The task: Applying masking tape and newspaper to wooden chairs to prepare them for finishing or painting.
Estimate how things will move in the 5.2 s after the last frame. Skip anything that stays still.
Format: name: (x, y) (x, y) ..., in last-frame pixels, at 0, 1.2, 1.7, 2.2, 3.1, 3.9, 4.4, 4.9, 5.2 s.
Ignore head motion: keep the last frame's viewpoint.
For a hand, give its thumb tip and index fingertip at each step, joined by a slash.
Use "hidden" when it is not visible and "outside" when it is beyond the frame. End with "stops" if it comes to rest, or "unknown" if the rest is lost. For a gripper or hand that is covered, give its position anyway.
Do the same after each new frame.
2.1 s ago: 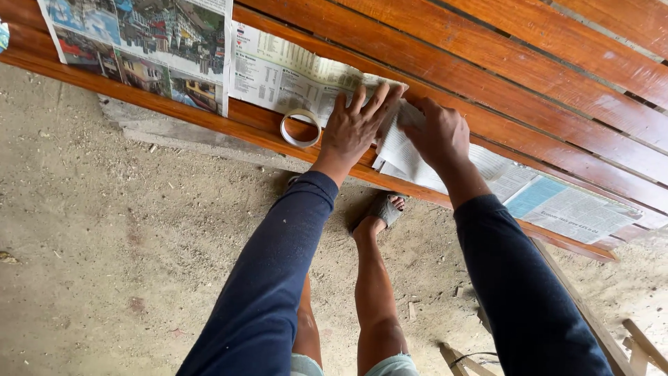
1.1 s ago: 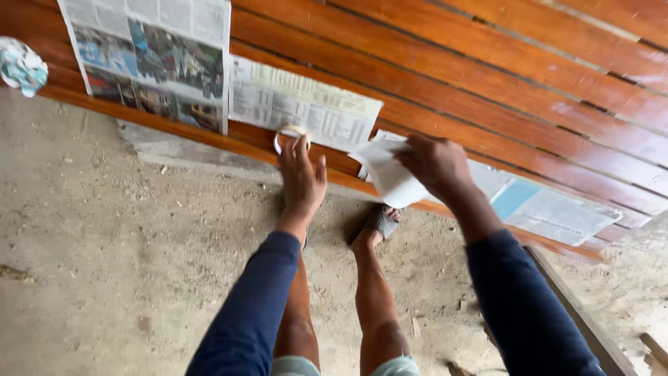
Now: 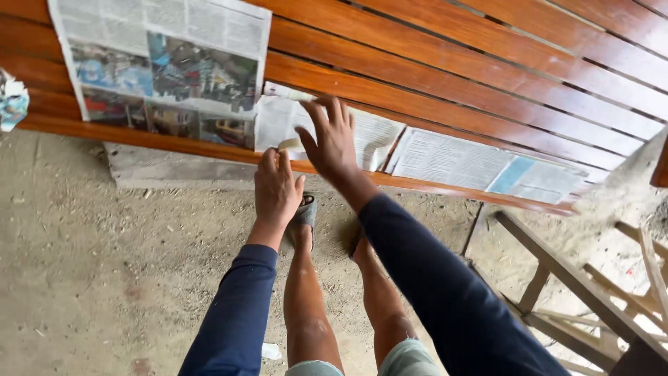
masking tape roll: (290, 149) (299, 146) (299, 146) (299, 146) (300, 142) (510, 371) outside outside outside
long newspaper strip with blue block: (491, 170) (491, 170) (491, 170) (482, 163) (491, 175) hidden hidden hidden outside
left hand: (302, 177)/(282, 149) (664, 307)/(642, 286) (457, 212)/(438, 199) (401, 162)/(387, 158) (341, 164)/(306, 144) unknown

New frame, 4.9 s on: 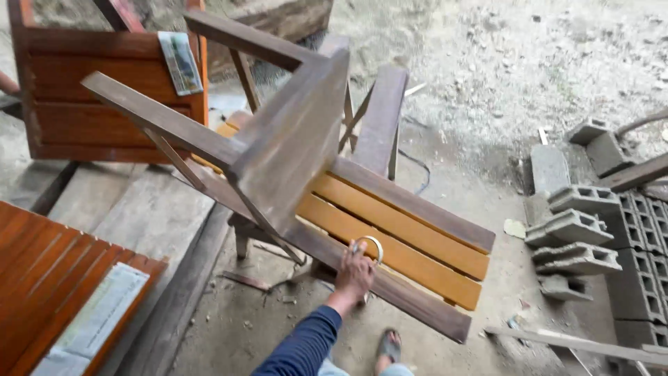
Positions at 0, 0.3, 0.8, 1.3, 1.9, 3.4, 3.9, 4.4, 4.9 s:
masking tape roll: (368, 251) (362, 274) (356, 271) (350, 203) (336, 202) (325, 202) (336, 197) stops
long newspaper strip with blue block: hidden (521, 313) (392, 254) (397, 228) (399, 227) (394, 235) (394, 240) stops
left hand: (374, 269)/(371, 265) (374, 290)/(367, 286) (373, 278)/(366, 276) (367, 216)/(355, 206) (355, 210)/(340, 192) (354, 213)/(336, 195) (348, 208)/(338, 184) stops
right hand: (601, 364)/(608, 365) (501, 271)/(507, 270) (353, 218)/(362, 196) (417, 236)/(421, 219) (416, 266)/(430, 242) (500, 291)/(497, 293) (495, 300)/(493, 301) (498, 288)/(497, 289) (507, 293)/(506, 294)

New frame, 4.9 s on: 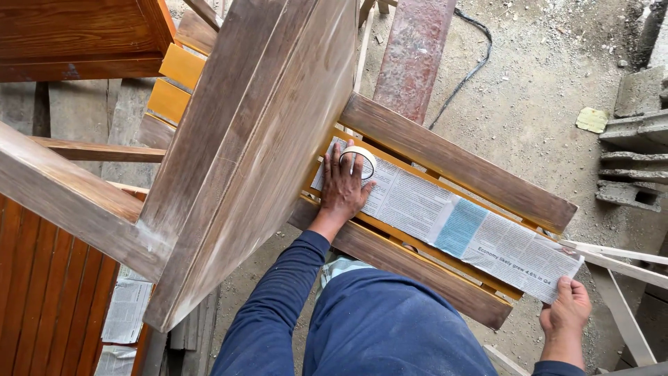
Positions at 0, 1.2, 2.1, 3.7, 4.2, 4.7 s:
masking tape roll: (357, 163) (359, 161) (355, 160) (431, 209) (603, 292) outside
long newspaper strip with blue block: (440, 219) (429, 213) (431, 216) (419, 202) stops
left hand: (376, 180)/(360, 150) (384, 190)/(363, 151) (384, 191)/(363, 145) (438, 231)/(436, 208) (626, 339)/(625, 327) (608, 290)/(602, 273)
right hand: (568, 275)/(567, 275) (455, 247)/(485, 218) (449, 248)/(483, 222) unknown

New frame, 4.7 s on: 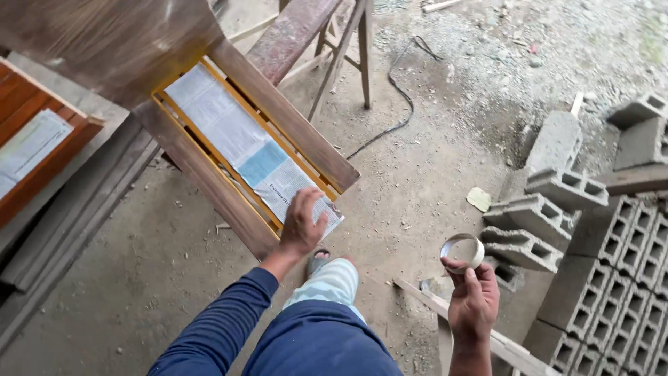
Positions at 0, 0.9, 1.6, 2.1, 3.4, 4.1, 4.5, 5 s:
masking tape roll: (461, 253) (508, 98) outside outside outside outside outside outside
left hand: (326, 216)/(322, 196) (305, 150)/(271, 151) outside outside outside outside outside (241, 1)/(241, 6)
right hand: (471, 272)/(469, 263) (481, 105)/(475, 97) outside outside outside outside outside outside

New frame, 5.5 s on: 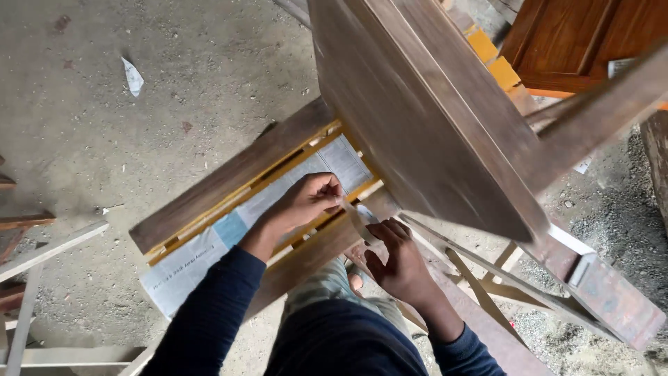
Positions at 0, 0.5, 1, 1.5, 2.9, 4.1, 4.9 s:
masking tape roll: (365, 222) (363, 185) (362, 164) (366, 166) hidden hidden hidden
left hand: (341, 201)/(338, 200) (325, 122)/(326, 117) (327, 108)/(326, 103) (325, 104)/(327, 107) (350, 180)/(336, 149) (350, 172)/(331, 142) (356, 186)/(336, 148)
right hand: (368, 256)/(367, 225) (367, 198)/(366, 164) (365, 183)/(358, 150) (364, 175)/(363, 151) stops

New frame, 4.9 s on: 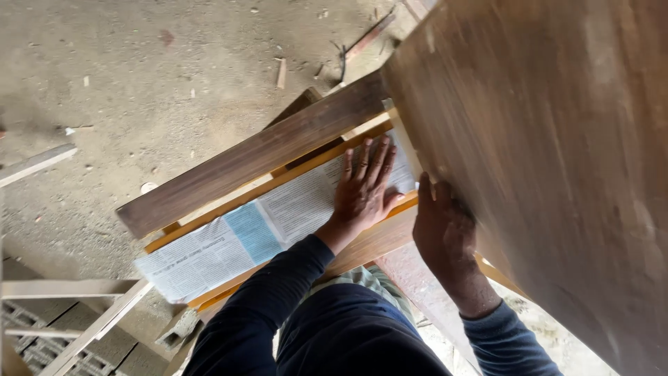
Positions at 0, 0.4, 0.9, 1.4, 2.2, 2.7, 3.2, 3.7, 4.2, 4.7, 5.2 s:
left hand: (404, 195)/(391, 147) (406, 195)/(392, 147) (407, 196)/(391, 148) (321, 223)/(286, 190) (334, 227)/(296, 189) (335, 228)/(297, 189) (313, 218)/(265, 194) (279, 219)/(228, 206) (387, 158)/(398, 147) (386, 136)/(393, 120) (393, 139)/(397, 112)

